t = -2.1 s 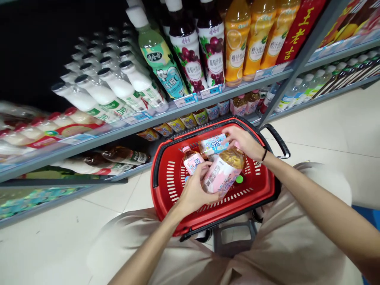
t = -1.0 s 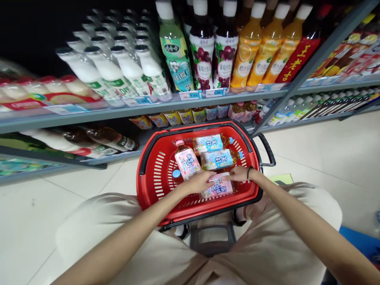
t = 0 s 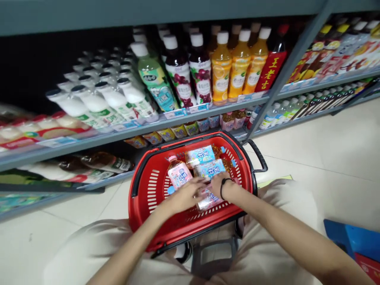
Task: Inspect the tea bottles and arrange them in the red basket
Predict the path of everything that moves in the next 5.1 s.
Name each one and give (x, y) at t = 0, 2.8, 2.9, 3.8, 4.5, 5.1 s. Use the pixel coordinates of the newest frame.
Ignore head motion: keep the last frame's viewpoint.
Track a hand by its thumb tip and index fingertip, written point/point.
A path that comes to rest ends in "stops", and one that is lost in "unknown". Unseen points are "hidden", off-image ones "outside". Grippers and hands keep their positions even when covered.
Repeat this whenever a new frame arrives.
pink-label peach oolong tea bottle: hidden (212, 151) (186, 162) (171, 198) (176, 191) (175, 193)
left hand: (204, 197)/(209, 188) (200, 101)/(209, 117) (172, 125)/(183, 136) (152, 165)/(178, 169) (162, 158)/(179, 165) (162, 159)/(180, 164)

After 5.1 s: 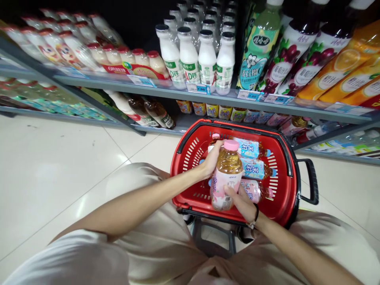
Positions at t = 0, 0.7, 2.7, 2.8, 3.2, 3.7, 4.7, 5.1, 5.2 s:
pink-label peach oolong tea bottle: (226, 177) (226, 176) (245, 175) (247, 174) (245, 167) (260, 157) (256, 158) stops
left hand: (231, 139)/(238, 151) (230, 137)/(239, 148) (244, 158)/(244, 143) (246, 162)/(246, 143) (245, 171)/(243, 142) (238, 192)/(252, 146) (238, 188)/(245, 141) (239, 191)/(246, 144) (240, 192)/(249, 146)

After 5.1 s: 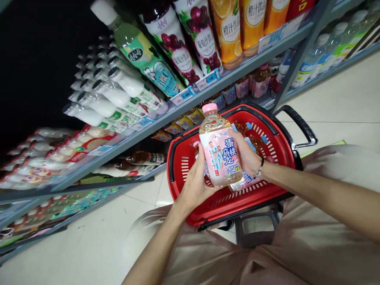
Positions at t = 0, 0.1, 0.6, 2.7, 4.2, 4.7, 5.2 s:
pink-label peach oolong tea bottle: (220, 148) (220, 149) (226, 149) (219, 155) (229, 149) (219, 159) (204, 155)
left hand: (228, 184)/(198, 143) (228, 185)/(200, 144) (231, 189)/(209, 146) (226, 186)/(197, 139) (229, 179)/(214, 142) (220, 157)/(204, 146) (192, 143)/(195, 143)
right hand: (224, 129)/(210, 136) (226, 126)/(210, 136) (237, 122)/(216, 133) (224, 135)/(207, 141) unknown

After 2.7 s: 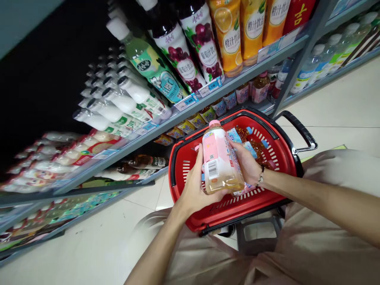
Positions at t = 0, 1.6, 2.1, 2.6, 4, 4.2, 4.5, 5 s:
pink-label peach oolong tea bottle: (220, 159) (229, 153) (218, 165) (202, 161) (215, 144) (222, 136) stops
left hand: (227, 190)/(200, 144) (231, 183)/(216, 146) (222, 161)/(206, 150) (194, 147)/(197, 148) (204, 149)/(206, 149) (208, 144)/(212, 144) (210, 144)/(216, 147) unknown

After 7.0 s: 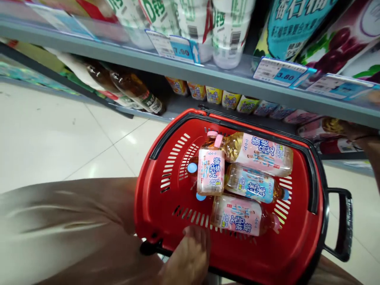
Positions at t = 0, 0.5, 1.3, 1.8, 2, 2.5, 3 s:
pink-label peach oolong tea bottle: hidden (327, 137) (346, 193) hidden outside (249, 226) (240, 224)

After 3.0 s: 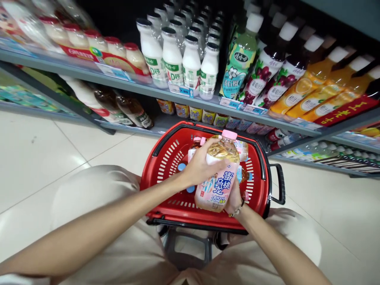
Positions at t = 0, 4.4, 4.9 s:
pink-label peach oolong tea bottle: (217, 174) (211, 168) (212, 170)
left hand: (229, 164)/(223, 142) (215, 141)/(209, 141) (209, 138)/(210, 152)
right hand: (230, 165)/(215, 166) (222, 161)/(207, 166) (224, 167)/(209, 169)

